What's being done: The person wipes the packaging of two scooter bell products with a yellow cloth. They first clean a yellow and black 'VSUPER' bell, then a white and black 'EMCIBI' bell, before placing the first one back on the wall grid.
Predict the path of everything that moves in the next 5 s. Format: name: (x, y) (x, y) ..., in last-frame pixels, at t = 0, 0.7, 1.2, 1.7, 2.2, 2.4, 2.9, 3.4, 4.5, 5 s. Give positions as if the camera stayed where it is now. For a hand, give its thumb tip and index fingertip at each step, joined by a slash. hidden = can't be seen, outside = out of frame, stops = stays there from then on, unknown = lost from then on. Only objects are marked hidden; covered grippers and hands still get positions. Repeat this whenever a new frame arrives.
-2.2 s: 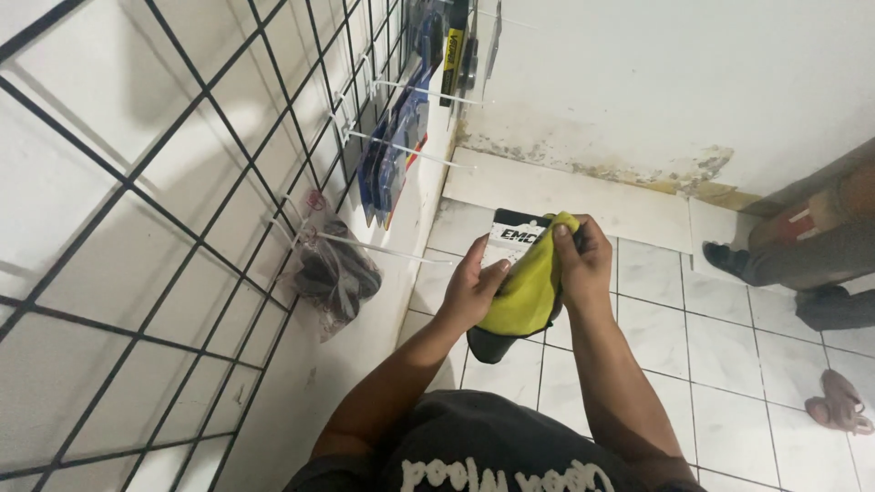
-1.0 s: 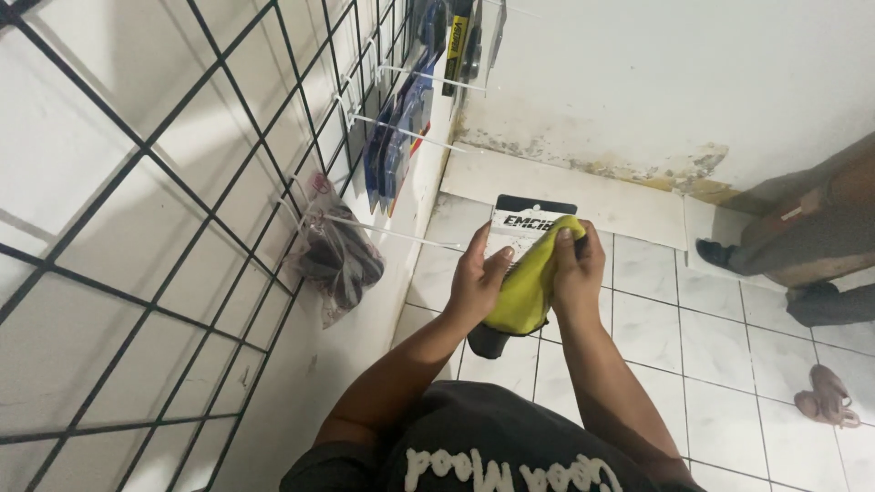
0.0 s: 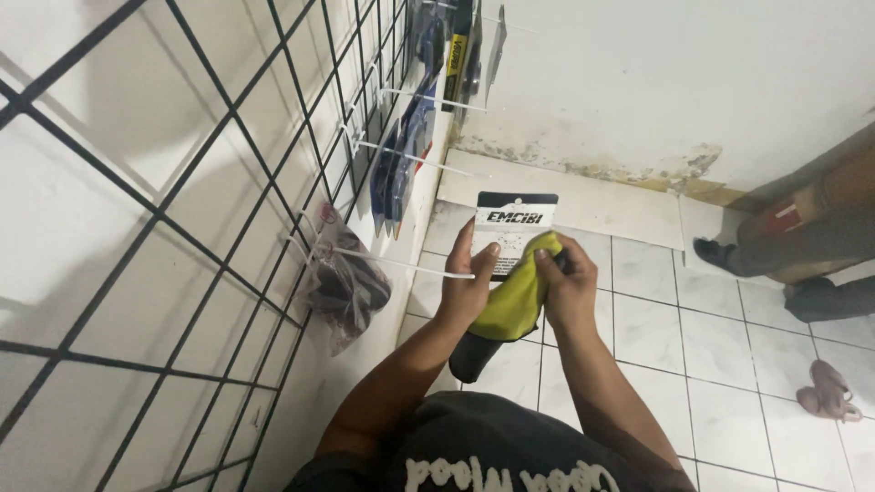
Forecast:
EMCIBI blister pack with yellow-black front and white back: (513, 236) (521, 232) (518, 231) (526, 227) (514, 234) (531, 234) (545, 239) (525, 233) (509, 255) (510, 260)
yellow cloth with dark backing: (518, 297) (523, 295) (521, 302) (531, 301) (528, 330) (533, 303) (516, 269) (500, 291) (513, 310) (521, 306)
left hand: (500, 250)/(488, 214) (507, 244)/(497, 208) (509, 247)/(496, 215) (520, 243)/(475, 201) (458, 210)/(530, 200) (483, 212)/(538, 214) (488, 195)/(536, 199) (447, 214)/(489, 212) (472, 244)/(512, 237) (473, 239)/(519, 226)
right hand: (535, 246)/(540, 236) (537, 259)/(544, 249) (532, 270)/(539, 256) (554, 268)/(557, 268) (546, 304)/(576, 299) (557, 273)/(567, 258) (510, 270)/(513, 234) (494, 274)/(499, 234) (528, 265)/(523, 225) (541, 277)/(540, 239)

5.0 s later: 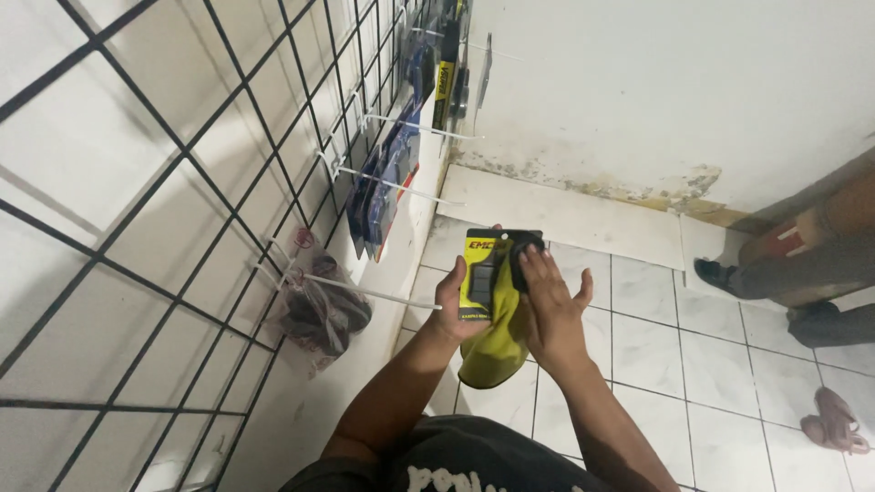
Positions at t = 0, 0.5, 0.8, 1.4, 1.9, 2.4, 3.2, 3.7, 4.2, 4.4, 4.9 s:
EMCIBI blister pack with yellow-black front and white back: (495, 275) (505, 280) (505, 278) (503, 275) (505, 269) (508, 290) (507, 295) stops
yellow cloth with dark backing: (502, 321) (504, 326) (503, 321) (512, 308) (509, 315) (523, 328) (530, 329) (523, 337) stops
left hand: (458, 253)/(504, 240) (469, 254)/(514, 246) (470, 252)/(516, 243) (474, 256)/(513, 246) (470, 249)/(508, 236) (479, 270)/(524, 257) (478, 270)/(521, 253) (478, 273)/(521, 261) (479, 271)/(524, 259) (487, 276)/(531, 267) (485, 273)/(529, 264)
right hand: (523, 292)/(521, 254) (515, 303)/(514, 265) (515, 305)/(513, 270) (513, 284)/(536, 237) (520, 296)/(539, 250) (564, 249)/(550, 259) (558, 261)/(559, 271) (557, 266)/(555, 264) (556, 265)/(550, 258) (580, 255)/(560, 260) (575, 256)/(557, 262)

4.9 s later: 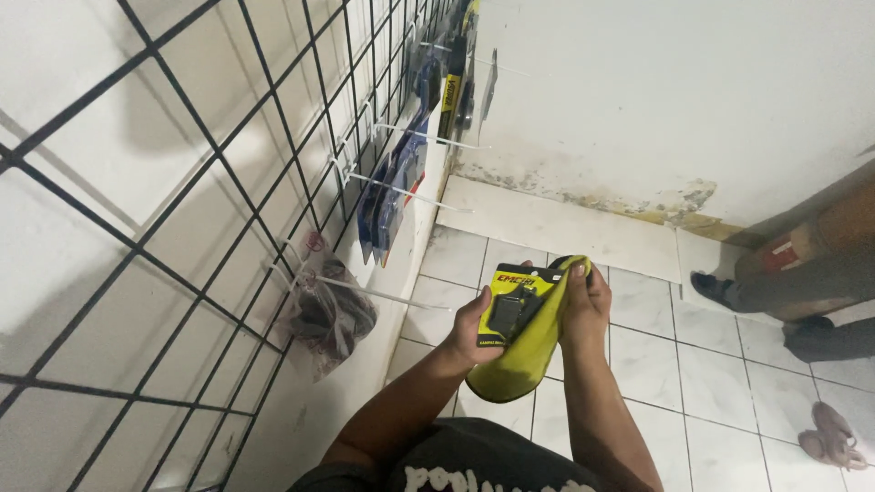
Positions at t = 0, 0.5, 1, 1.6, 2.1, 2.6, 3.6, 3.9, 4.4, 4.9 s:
EMCIBI blister pack with yellow-black front and white back: (515, 306) (515, 299) (510, 299) (510, 283) (525, 270) (538, 279) (555, 252) (556, 264) (560, 259) (576, 281)
yellow cloth with dark backing: (528, 343) (529, 342) (529, 340) (516, 332) (503, 318) (504, 329) (528, 306) (532, 320) (533, 305) (537, 342)
left hand: (489, 280)/(532, 272) (488, 275)/(527, 263) (486, 276)/(527, 266) (476, 253)/(522, 247) (466, 233)/(534, 229) (476, 233)/(545, 256) (488, 235)/(553, 221) (493, 241)/(557, 230) (494, 231)/(562, 221) (498, 254)/(561, 274)
right hand: (578, 266)/(560, 271) (594, 263)/(567, 270) (571, 266)/(557, 271) (550, 295)/(551, 286) (476, 327)/(483, 283) (496, 320)/(505, 280) (518, 321)/(520, 283) (516, 298)/(525, 258) (506, 328)/(522, 285) (536, 320)/(535, 290)

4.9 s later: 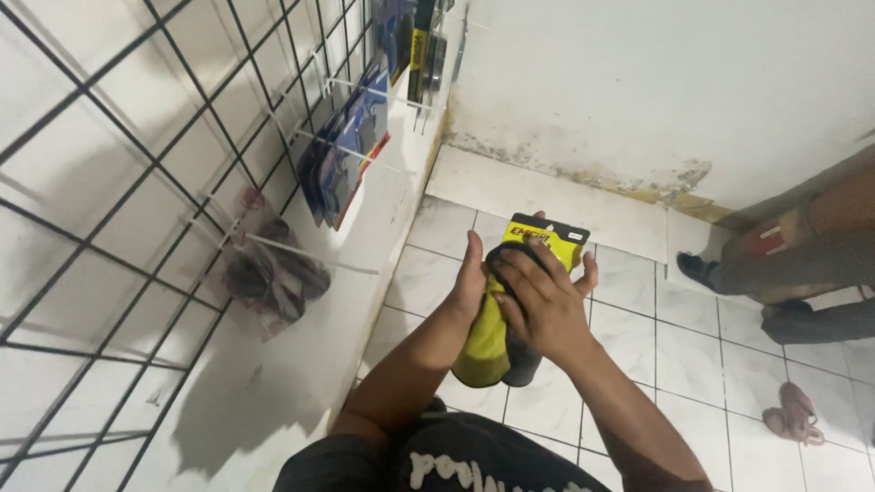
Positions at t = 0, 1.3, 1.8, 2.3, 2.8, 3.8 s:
EMCIBI blister pack with yellow-black front and white back: (539, 257) (525, 245) (522, 235) (527, 233) (520, 228) (504, 227)
yellow cloth with dark backing: (492, 317) (496, 288) (505, 281) (494, 294) (496, 316) (503, 297)
left hand: (461, 228)/(523, 249) (473, 232)/(526, 232) (480, 200)/(528, 201) (483, 195)/(529, 218) (475, 193)/(542, 196) (476, 212)/(511, 201)
right hand: (492, 295)/(493, 265) (495, 261)/(512, 213) (504, 260)/(529, 219) (486, 292)/(479, 256) (508, 302)/(487, 279) (511, 269)/(528, 226)

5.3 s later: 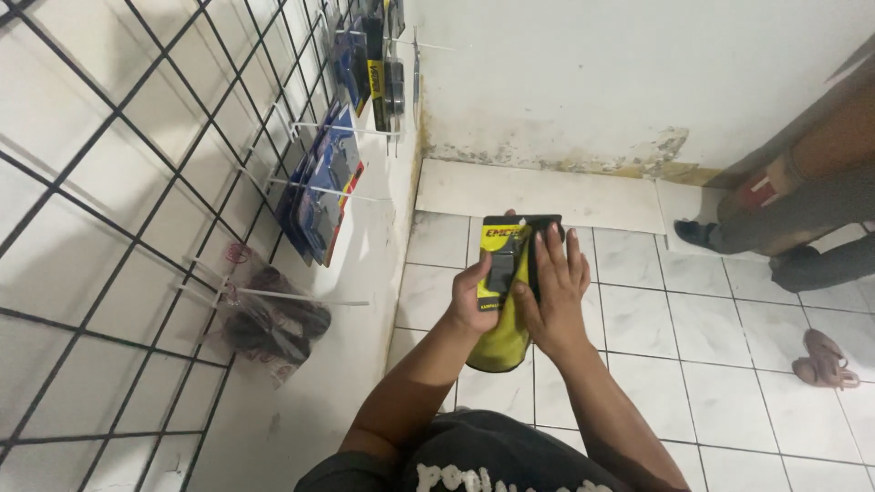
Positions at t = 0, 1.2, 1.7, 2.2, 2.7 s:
EMCIBI blister pack with yellow-black front and white back: (514, 262) (506, 284) (497, 264) (504, 270) (510, 277)
yellow cloth with dark backing: (509, 312) (516, 331) (516, 317) (518, 318) (521, 329)
left hand: (482, 243)/(520, 233) (484, 269)/(521, 255) (470, 256)/(498, 241) (480, 255)/(512, 238) (486, 262)/(523, 248)
right hand: (513, 287)/(534, 237) (559, 238)/(545, 253) (578, 225)/(545, 232) (540, 239)/(545, 245) (560, 229)/(552, 237)

